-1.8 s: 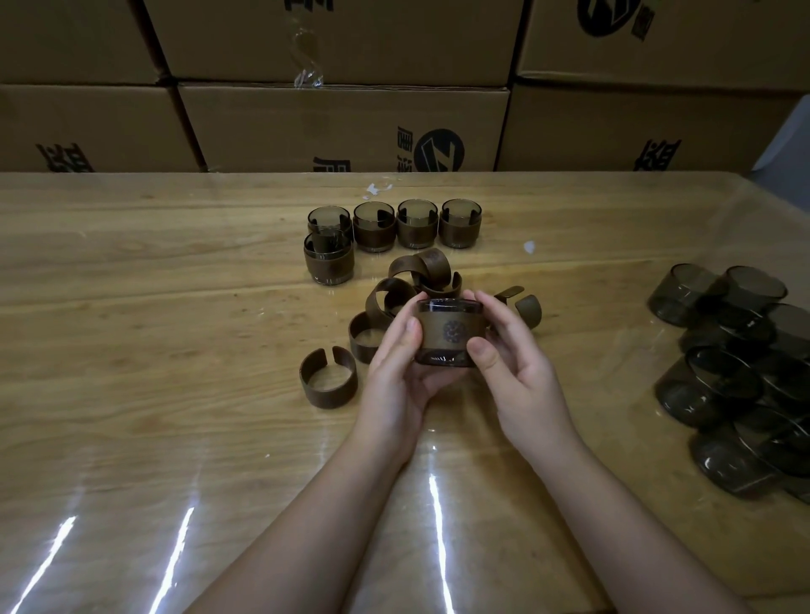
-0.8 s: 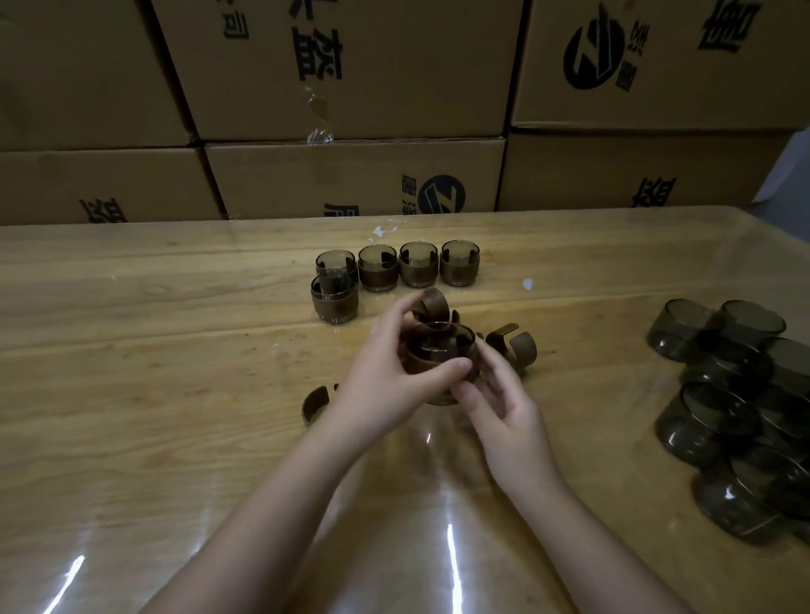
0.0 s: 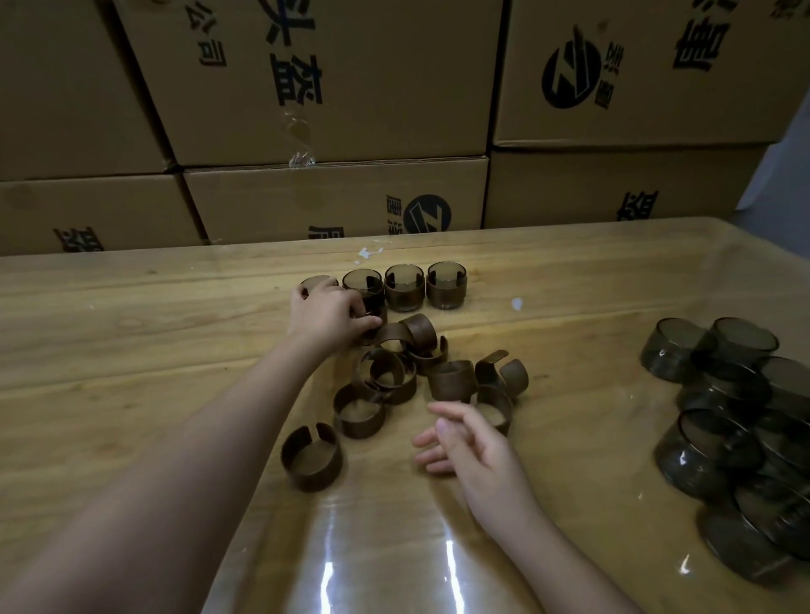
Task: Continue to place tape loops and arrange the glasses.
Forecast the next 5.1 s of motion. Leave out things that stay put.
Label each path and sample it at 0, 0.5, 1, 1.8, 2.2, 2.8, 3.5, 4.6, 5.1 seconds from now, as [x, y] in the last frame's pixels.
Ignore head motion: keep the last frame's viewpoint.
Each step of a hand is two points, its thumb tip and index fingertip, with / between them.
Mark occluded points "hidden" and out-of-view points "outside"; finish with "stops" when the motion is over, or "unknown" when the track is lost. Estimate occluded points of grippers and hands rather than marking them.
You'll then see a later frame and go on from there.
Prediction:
smoked glass cup: [705, 452] [705, 452] [705, 452] [705, 452] [705, 452] [699, 451] [559, 414] [403, 408] [415, 407]
left hand: [378, 313]/[360, 317] [366, 325]/[343, 285] [332, 342]/[295, 317] [336, 341]/[342, 341] [428, 439]/[440, 446] [445, 457]/[455, 466] [452, 460]/[459, 461] [376, 398]/[429, 388] [417, 417]/[415, 393]
right hand: [436, 422]/[424, 406] [431, 425]/[418, 415] [428, 426]/[413, 419] [481, 397]/[458, 407] [559, 380]/[560, 382] [618, 393]/[627, 422] [567, 369]/[562, 336] [430, 437]/[429, 380] [443, 427]/[449, 368]

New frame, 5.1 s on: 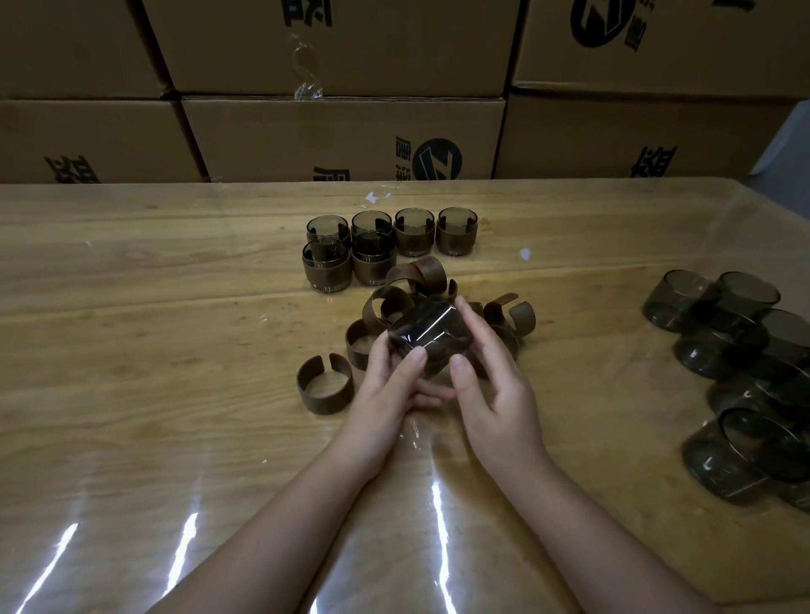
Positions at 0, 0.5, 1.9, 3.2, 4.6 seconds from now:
smoked glass cup: [430, 335] [416, 338] [389, 319] [431, 335] [469, 320]
left hand: [431, 347]/[426, 328] [395, 336]/[431, 334] [383, 334]/[383, 308] [409, 350]/[389, 301] [460, 382]/[426, 311]
right hand: [457, 355]/[463, 301] [451, 358]/[443, 311] [439, 364]/[434, 315] [445, 359]/[442, 364] [485, 335]/[475, 349]

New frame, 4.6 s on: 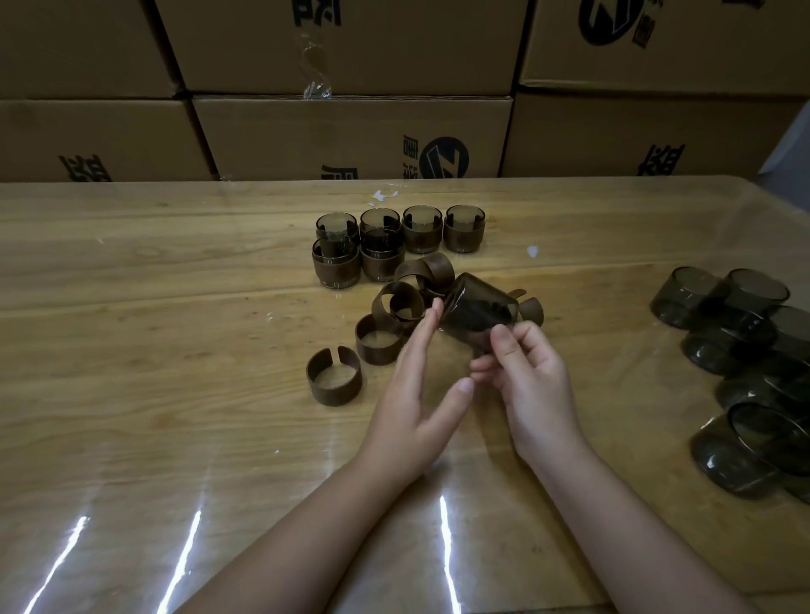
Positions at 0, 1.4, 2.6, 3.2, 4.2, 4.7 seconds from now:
smoked glass cup: [480, 313] [448, 373] [444, 364] [441, 334] [432, 337] [439, 341]
left hand: [470, 375]/[436, 306] [427, 329]/[471, 343] [461, 345]/[463, 320] [412, 300]/[460, 304] [466, 361]/[447, 317] [462, 361]/[448, 317]
right hand: [494, 329]/[484, 343] [429, 370]/[432, 334] [475, 326]/[431, 346] [429, 352]/[462, 293] [535, 316]/[515, 301] [542, 315]/[533, 307]

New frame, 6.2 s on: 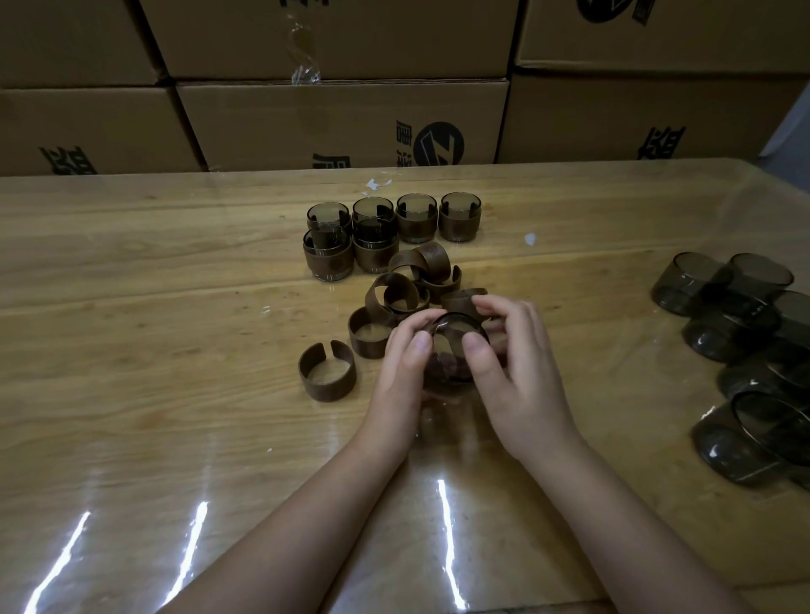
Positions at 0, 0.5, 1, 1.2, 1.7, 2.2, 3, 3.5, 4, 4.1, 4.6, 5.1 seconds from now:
smoked glass cup: [451, 352] [447, 353] [456, 351] [454, 348] [443, 347] [441, 347] [418, 353] [464, 348] [435, 318] [439, 318] [446, 325] [445, 325]
brown split ring sleeve: [453, 353] [447, 357] [456, 355] [453, 352] [442, 363] [441, 359] [432, 358] [461, 345] [435, 319] [439, 318] [446, 326] [445, 327]
left hand: [441, 326]/[455, 310] [431, 330]/[446, 317] [444, 338]/[450, 317] [438, 336]/[445, 314] [413, 311]/[460, 322] [415, 319]/[443, 309] [398, 324]/[437, 316] [480, 369]/[463, 321] [408, 316]/[445, 313] [414, 320]/[444, 313] [421, 324]/[423, 289] [421, 324]/[423, 289]
right hand: [467, 334]/[470, 297] [479, 327]/[446, 307] [492, 322]/[454, 336] [479, 320]/[445, 327] [471, 317]/[438, 316] [469, 334]/[453, 307] [446, 339]/[446, 323] [465, 335]/[473, 286] stops

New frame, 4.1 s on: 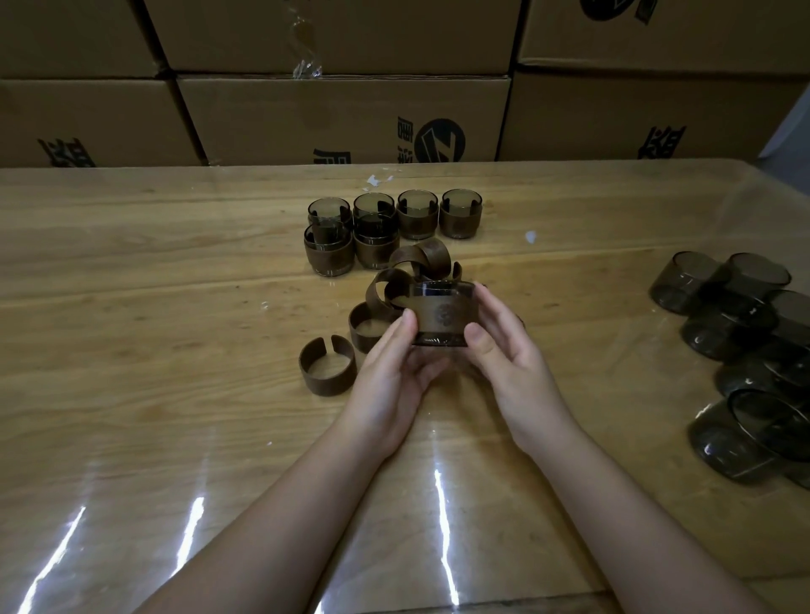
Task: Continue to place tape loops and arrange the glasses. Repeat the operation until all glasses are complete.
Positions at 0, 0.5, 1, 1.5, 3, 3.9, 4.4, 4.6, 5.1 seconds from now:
smoked glass cup: [440, 314] [447, 321] [446, 321] [445, 321] [438, 310] [456, 228] [423, 235] stops
brown split ring sleeve: [440, 314] [447, 322] [446, 322] [445, 321] [437, 324] [453, 236] [423, 242] stops
brown split ring sleeve: [420, 258] [420, 258] [420, 258] [420, 258] [420, 258] [420, 258] [420, 258] [420, 258] [403, 268]
left hand: [415, 316]/[445, 309] [422, 319]/[424, 285] [422, 319]/[424, 285] [421, 320]/[423, 286] [430, 324]/[417, 285] [445, 354]/[450, 323] [455, 355]/[452, 324] [447, 357]/[451, 324] [443, 355]/[448, 323]
right hand: [464, 332]/[468, 282] [462, 332]/[469, 285] [465, 333]/[470, 283] [464, 333]/[468, 285] [440, 349]/[468, 284] [463, 235]/[462, 227] [433, 243]/[429, 234] [434, 237]/[429, 222] [414, 249]/[420, 244]

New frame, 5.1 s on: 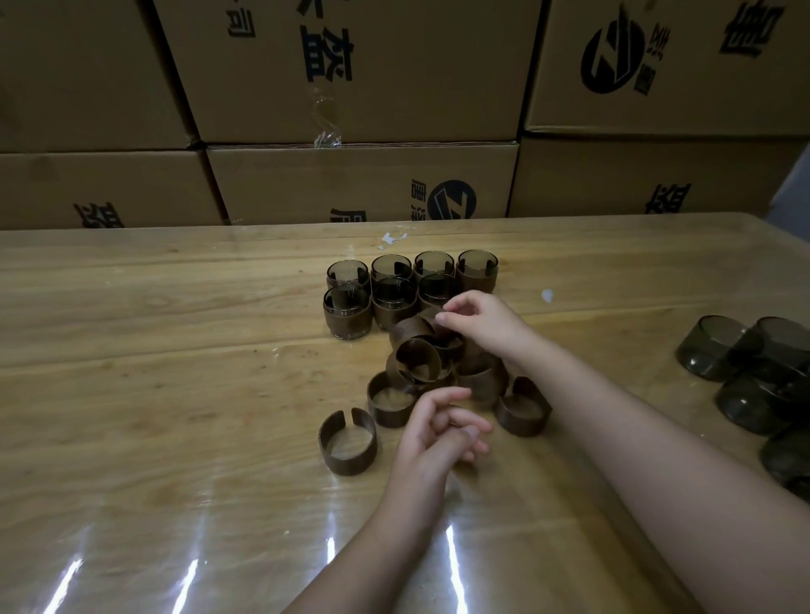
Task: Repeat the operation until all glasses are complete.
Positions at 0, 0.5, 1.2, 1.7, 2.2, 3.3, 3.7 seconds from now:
smoked glass cup: outside outside outside [747, 499] [492, 442] [473, 400] [474, 399]
brown split ring sleeve: [421, 332] [441, 342] stops
left hand: [470, 435]/[473, 396] [468, 427]/[468, 392] [472, 422]/[469, 395] [465, 421]/[467, 397] [463, 409]/[480, 402] [431, 385]/[462, 375] [469, 418]/[433, 374]
right hand: [434, 314]/[439, 308] [472, 344]/[468, 334] [635, 423]/[644, 404] [621, 418]/[633, 440] [453, 416]/[443, 382] [487, 419]/[499, 356] [487, 421]/[496, 361]

